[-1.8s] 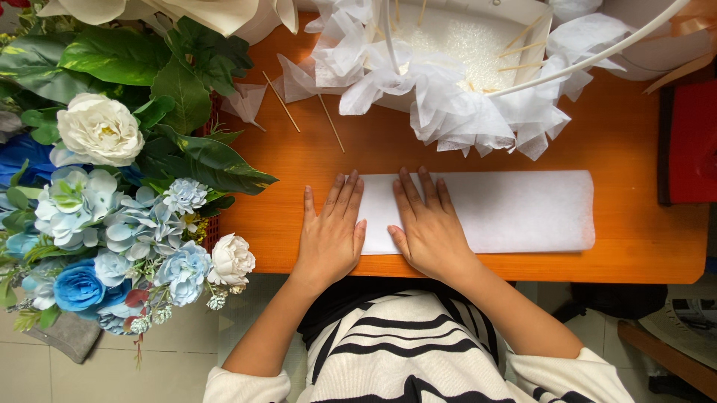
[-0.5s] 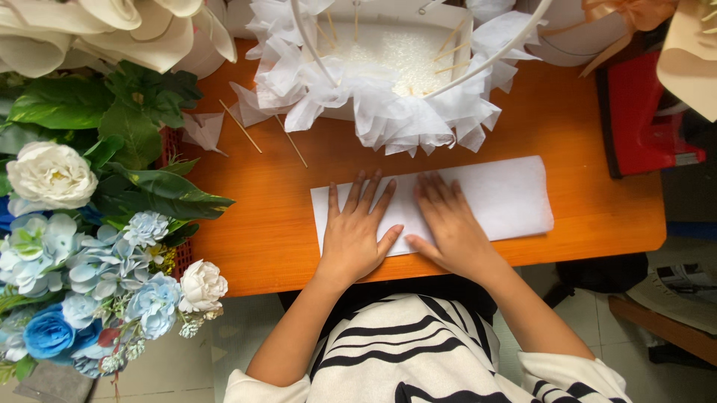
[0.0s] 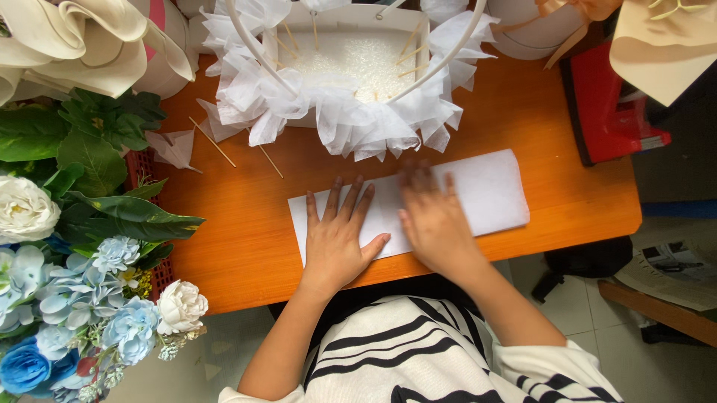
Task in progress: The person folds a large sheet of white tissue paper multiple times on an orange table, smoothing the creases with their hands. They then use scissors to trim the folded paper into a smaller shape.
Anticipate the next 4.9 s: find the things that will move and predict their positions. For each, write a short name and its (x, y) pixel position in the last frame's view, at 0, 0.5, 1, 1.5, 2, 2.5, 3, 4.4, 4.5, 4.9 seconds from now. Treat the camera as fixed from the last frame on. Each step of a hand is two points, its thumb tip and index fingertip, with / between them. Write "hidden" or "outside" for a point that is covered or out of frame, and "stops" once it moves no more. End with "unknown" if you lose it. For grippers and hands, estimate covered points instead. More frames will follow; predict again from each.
white tissue paper sheet: (406, 209) (409, 208) (416, 212) (421, 211) (419, 211) (372, 224) (388, 221) (401, 215) (400, 215) (405, 211)
left hand: (390, 234)/(372, 188) (390, 235)/(372, 187) (424, 230)/(411, 188) (427, 228)/(419, 192) (431, 231)/(432, 188) (338, 206)/(330, 186) (314, 199)/(313, 203) (308, 198)/(314, 209) (302, 198)/(314, 210) (275, 191)/(288, 207)
right hand: (400, 211)/(400, 174) (466, 190)/(484, 154) (491, 199)/(515, 168) (500, 207)/(522, 166) (443, 247)/(470, 201) (422, 234)/(398, 206) (449, 217)/(453, 185) (440, 231)/(440, 231) (544, 278)/(470, 190) (486, 177)/(470, 152)

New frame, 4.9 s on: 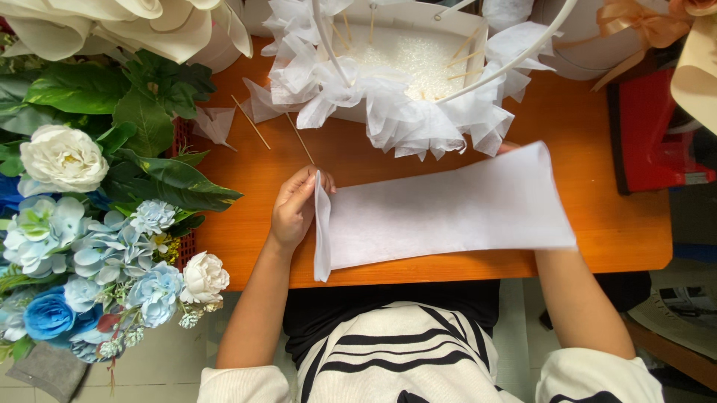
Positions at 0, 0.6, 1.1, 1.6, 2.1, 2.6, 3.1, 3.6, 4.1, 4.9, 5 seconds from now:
white tissue paper sheet: (437, 213) (406, 232) (402, 236) (381, 240) (384, 242) (387, 252) (371, 251) (370, 255) (413, 268) (459, 285) (450, 277)
left hand: (311, 176)/(320, 194) (281, 166)/(287, 189) (276, 162)/(287, 190) (266, 161)/(280, 186) (270, 162)/(284, 190) (268, 160)/(282, 186) (261, 158)/(270, 187) (268, 157)/(273, 183) (264, 155)/(270, 183) (249, 186)/(271, 224) (245, 187)/(267, 224)
right hand: (526, 190)/(510, 163) (536, 161)/(514, 193) (510, 239)/(501, 233) (502, 226)/(480, 256) (494, 253)/(513, 250) (502, 267)/(485, 281) (489, 257)/(465, 248) (482, 266)/(470, 276) (524, 279)/(512, 271) (594, 278)/(596, 282) (576, 258)/(574, 263)

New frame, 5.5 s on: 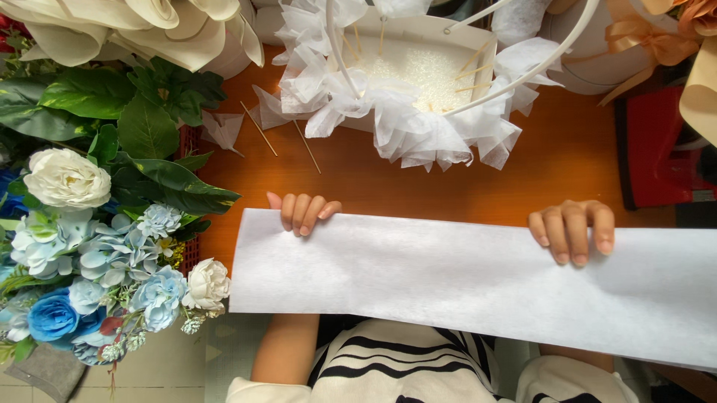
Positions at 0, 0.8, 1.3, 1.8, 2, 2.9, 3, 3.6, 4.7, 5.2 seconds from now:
white tissue paper sheet: (470, 280) (448, 274) (415, 251) (396, 249) (394, 252) (402, 249) stops
left hand: (271, 192)/(288, 227) (244, 201)/(269, 238) (314, 190)/(305, 215) (373, 199)/(352, 213) (378, 204)/(360, 211) (381, 205)/(368, 213) (381, 205)/(367, 212) (381, 206)/(367, 207) stops
right hand: (604, 250)/(603, 254) (580, 260)/(577, 268) (519, 220)/(498, 233) (448, 217)/(444, 204) (440, 224)/(432, 211) (434, 209)/(429, 203) (433, 206)/(431, 202) (430, 206)/(436, 205) (435, 210)/(426, 203) (428, 211)/(413, 215)

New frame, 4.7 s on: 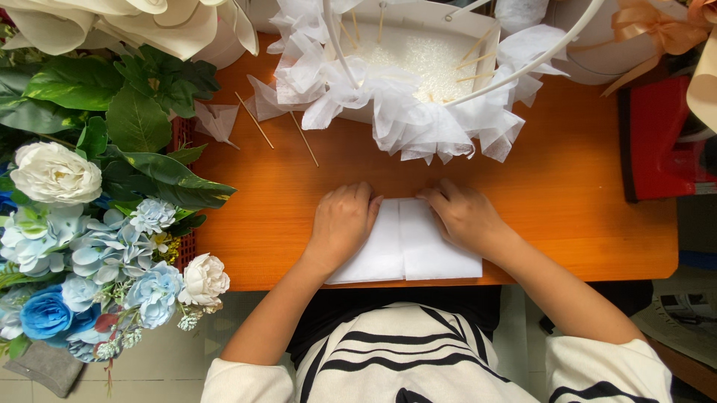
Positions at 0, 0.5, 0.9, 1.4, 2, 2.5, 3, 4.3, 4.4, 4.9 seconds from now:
right hand: (434, 203)/(426, 196) (428, 204)/(412, 207) (429, 202)/(413, 204) (433, 201)/(425, 203) (427, 204)/(407, 208) (438, 203)/(412, 196) stops

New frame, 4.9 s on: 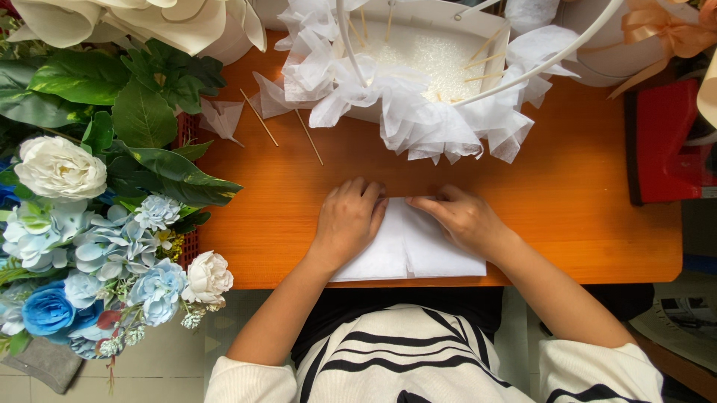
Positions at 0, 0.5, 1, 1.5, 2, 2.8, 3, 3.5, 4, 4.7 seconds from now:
left hand: (386, 200)/(379, 194) (387, 205)/(383, 197) (388, 208)/(389, 203) (388, 207)/(389, 204) (388, 209)/(393, 209) (398, 216)/(398, 221) (402, 235)/(407, 213) (415, 255)/(407, 210) stops
right hand: (439, 204)/(413, 200) (437, 204)/(412, 199) (435, 204)/(411, 200) (437, 205)/(413, 200) (435, 207)/(413, 200) (420, 249)/(409, 211) (422, 248)/(414, 207) (419, 248)/(413, 204) stops

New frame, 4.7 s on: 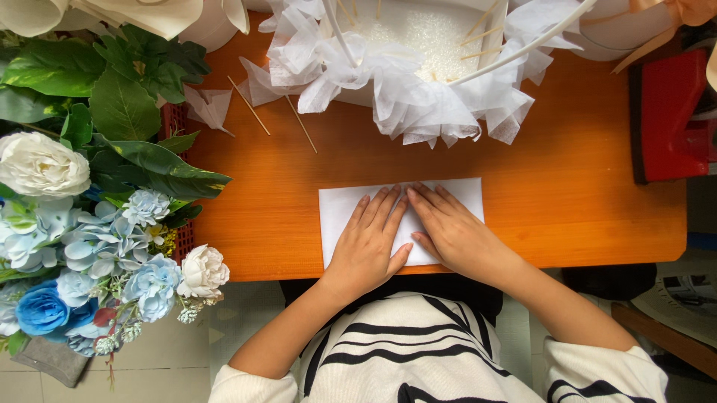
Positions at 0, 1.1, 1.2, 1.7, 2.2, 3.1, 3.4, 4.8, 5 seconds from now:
right hand: (414, 233)/(408, 192) (460, 191)/(462, 164) (466, 184)/(468, 164) (457, 185)/(462, 165) (457, 185)/(470, 164) (467, 260)/(483, 218) (469, 260)/(495, 219) (477, 262)/(476, 224) (490, 245)/(493, 211)

